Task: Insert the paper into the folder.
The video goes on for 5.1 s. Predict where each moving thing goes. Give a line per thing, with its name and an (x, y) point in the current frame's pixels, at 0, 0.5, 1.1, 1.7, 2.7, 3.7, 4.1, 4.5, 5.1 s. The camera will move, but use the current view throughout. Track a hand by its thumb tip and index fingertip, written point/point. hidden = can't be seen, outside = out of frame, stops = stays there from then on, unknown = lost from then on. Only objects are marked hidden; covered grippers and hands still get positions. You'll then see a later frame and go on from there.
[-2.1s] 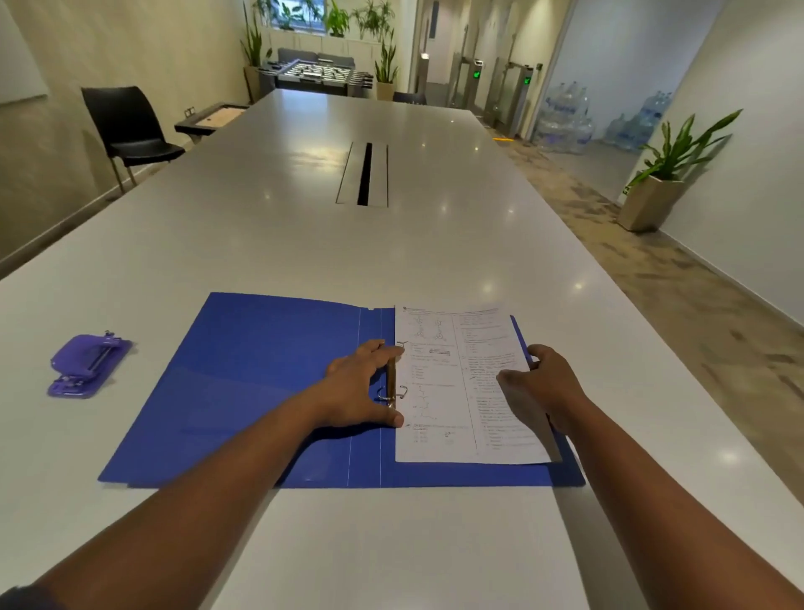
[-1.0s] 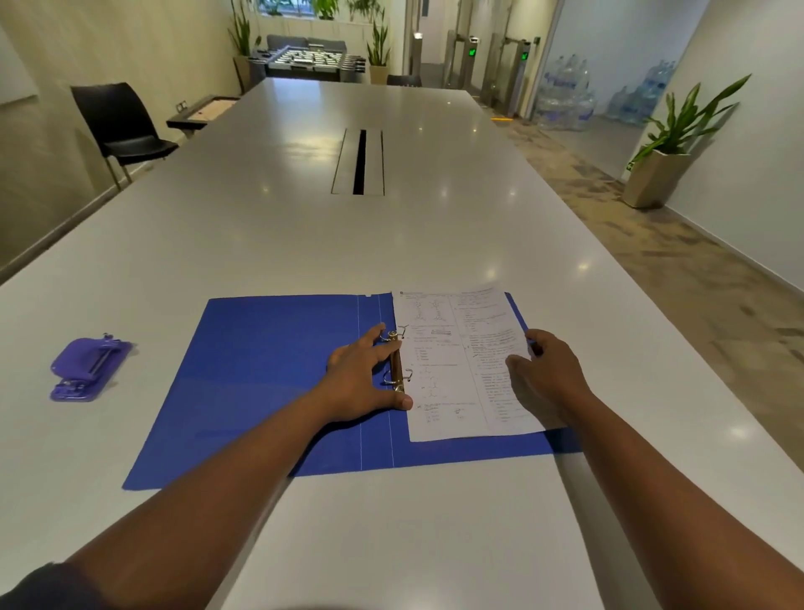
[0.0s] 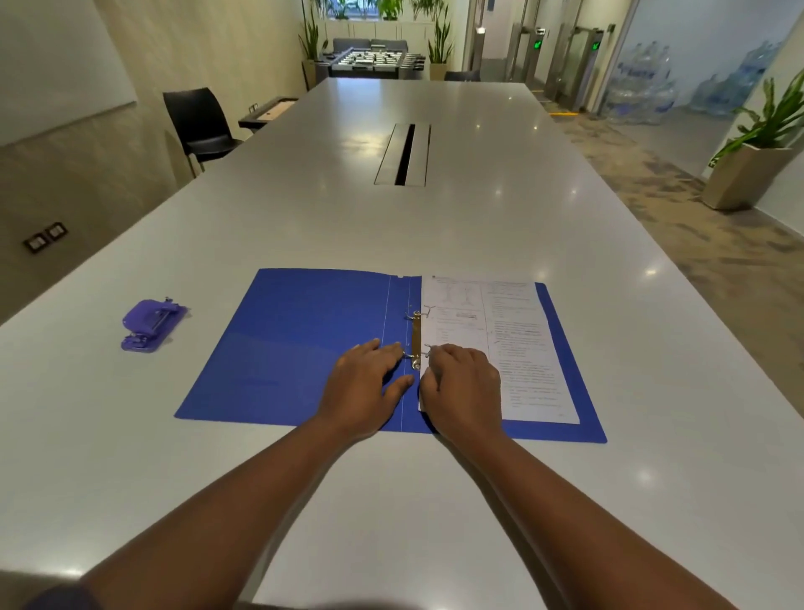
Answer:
blue ring binder folder: (393, 352) (394, 352) (399, 348) (380, 325) stops
stack of printed paper sheets: (490, 348) (489, 348) (492, 342) (469, 310) (460, 298) (440, 306) (438, 305) (438, 306) (433, 286)
left hand: (411, 376)/(400, 344) (409, 375)/(407, 341) (426, 376)/(418, 326) (435, 339)/(411, 298) (405, 281)/(407, 278) (350, 255)/(327, 228) (350, 257)/(348, 243) (347, 260)/(351, 247) (360, 260)/(374, 249)
right hand: (434, 368)/(433, 371) (430, 371)/(424, 362) (446, 384)/(462, 353) (451, 346)/(468, 336) (473, 305)/(502, 265) (497, 354)/(549, 347) (540, 320)/(544, 329) (543, 333)/(551, 343) (422, 291)/(414, 277)

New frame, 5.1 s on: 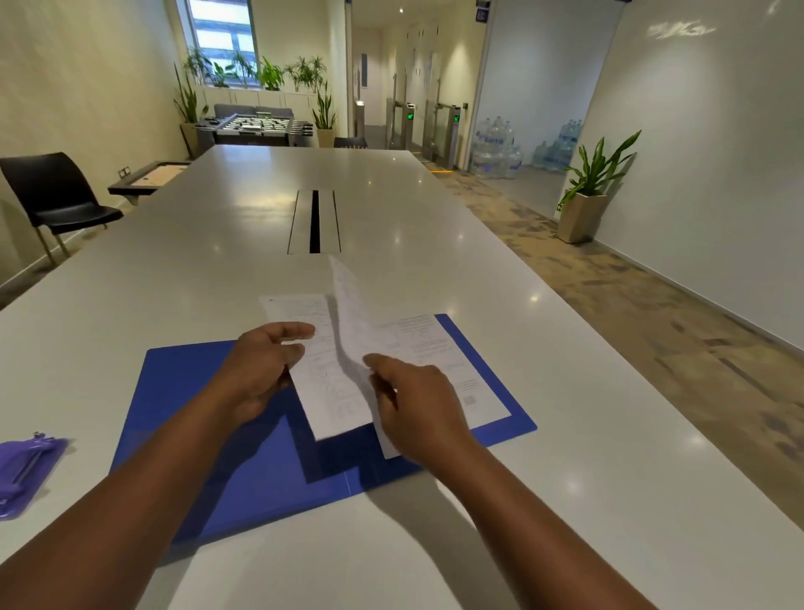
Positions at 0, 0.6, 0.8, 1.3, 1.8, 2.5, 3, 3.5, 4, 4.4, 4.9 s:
stack of printed paper sheets: (383, 367) (373, 358) (368, 373) (374, 375) (373, 373) (370, 372) (350, 370) (361, 370) stops
left hand: (299, 349)/(313, 335) (301, 317)/(315, 345) (312, 346)/(299, 369) (308, 347)/(312, 365) (302, 344)/(307, 359) (303, 351)/(306, 366) (304, 342)/(287, 323) (310, 343)/(305, 356) (313, 344)/(312, 353) (308, 344)/(305, 362) (300, 342)/(304, 356)
right hand: (378, 378)/(365, 363) (346, 384)/(334, 372) (392, 369)/(389, 368) (464, 418)/(498, 404) (486, 372)/(490, 387) (446, 358)/(433, 354) (360, 378)/(362, 369) (424, 380)/(428, 373) (466, 415)/(497, 405) (488, 380)/(498, 385) (471, 360)/(472, 364)

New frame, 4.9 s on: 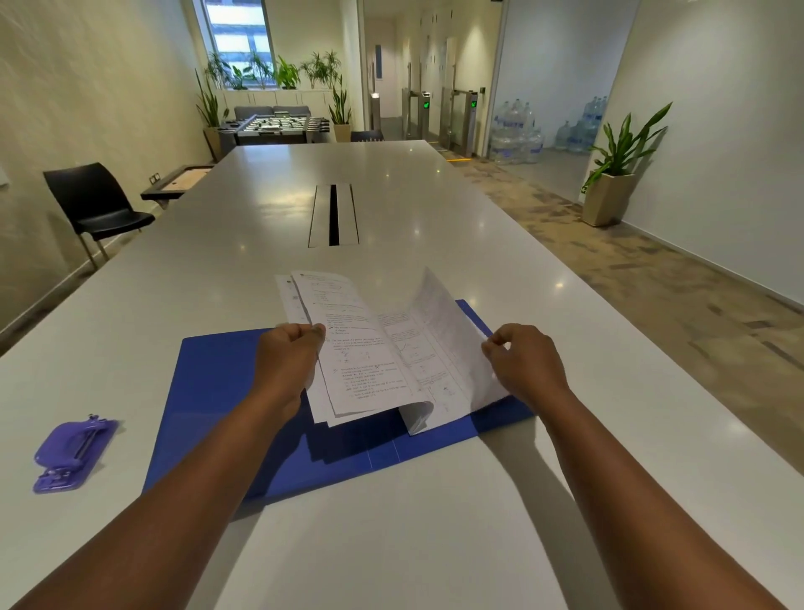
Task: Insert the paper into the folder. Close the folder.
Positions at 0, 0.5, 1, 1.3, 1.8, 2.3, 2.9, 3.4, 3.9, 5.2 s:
stack of printed paper sheets: (383, 355) (368, 355) (373, 356) (374, 357) (374, 356) (357, 346) (428, 363) (442, 364) (446, 367) (450, 373)
left hand: (321, 326)/(326, 340) (313, 327)/(306, 312) (310, 339)/(301, 344) (314, 327)/(307, 342) (308, 322)/(306, 335) (321, 314)/(312, 310) (402, 384)/(389, 359) (413, 402)/(385, 364) (405, 404)/(392, 367) (199, 352)/(160, 342)
right hand: (487, 340)/(489, 345) (387, 354)/(386, 361) (434, 360)/(451, 353) (477, 392)/(515, 382) (496, 358)/(501, 364) (395, 332)/(410, 338) (494, 298)/(476, 318) (509, 384)/(507, 361) (498, 393)/(513, 359) (375, 398)/(380, 384)

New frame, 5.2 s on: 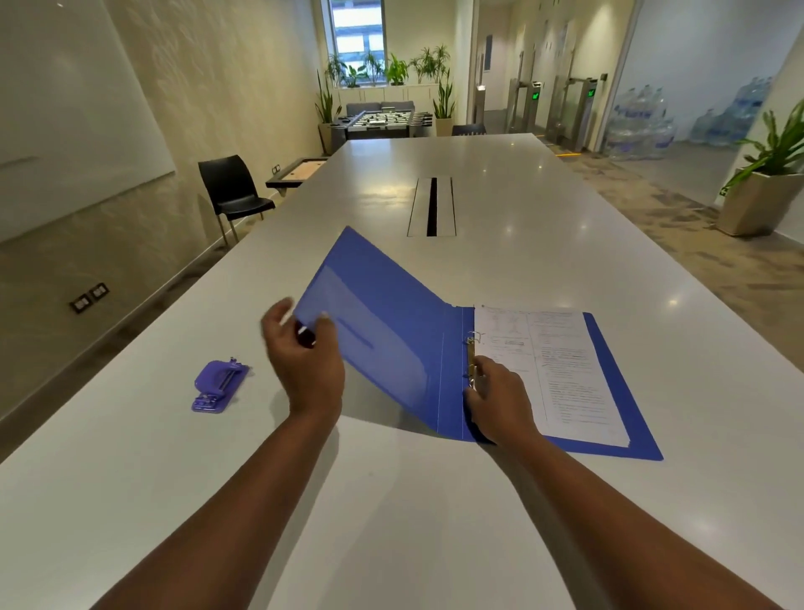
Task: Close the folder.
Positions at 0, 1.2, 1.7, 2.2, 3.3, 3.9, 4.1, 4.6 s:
blue ring binder folder: (452, 367) (545, 369) (533, 353) (516, 302) (466, 348) (456, 338) (460, 339) (463, 342)
stack of printed paper sheets: (544, 371) hidden hidden (485, 195) hidden hidden hidden hidden
left hand: (323, 315)/(295, 302) (504, 387)/(469, 356) (490, 360)/(471, 346) (468, 343)/(445, 303) (435, 342)/(407, 330) (428, 334)/(405, 315) (429, 336)/(417, 337) (452, 361)/(431, 320)
right hand: (464, 384)/(469, 371) (583, 400)/(614, 401) (572, 390)/(610, 365) (567, 350)/(577, 328) (509, 362)/(533, 366) (507, 355)/(514, 365) (498, 362)/(514, 372) (490, 366)/(505, 358)

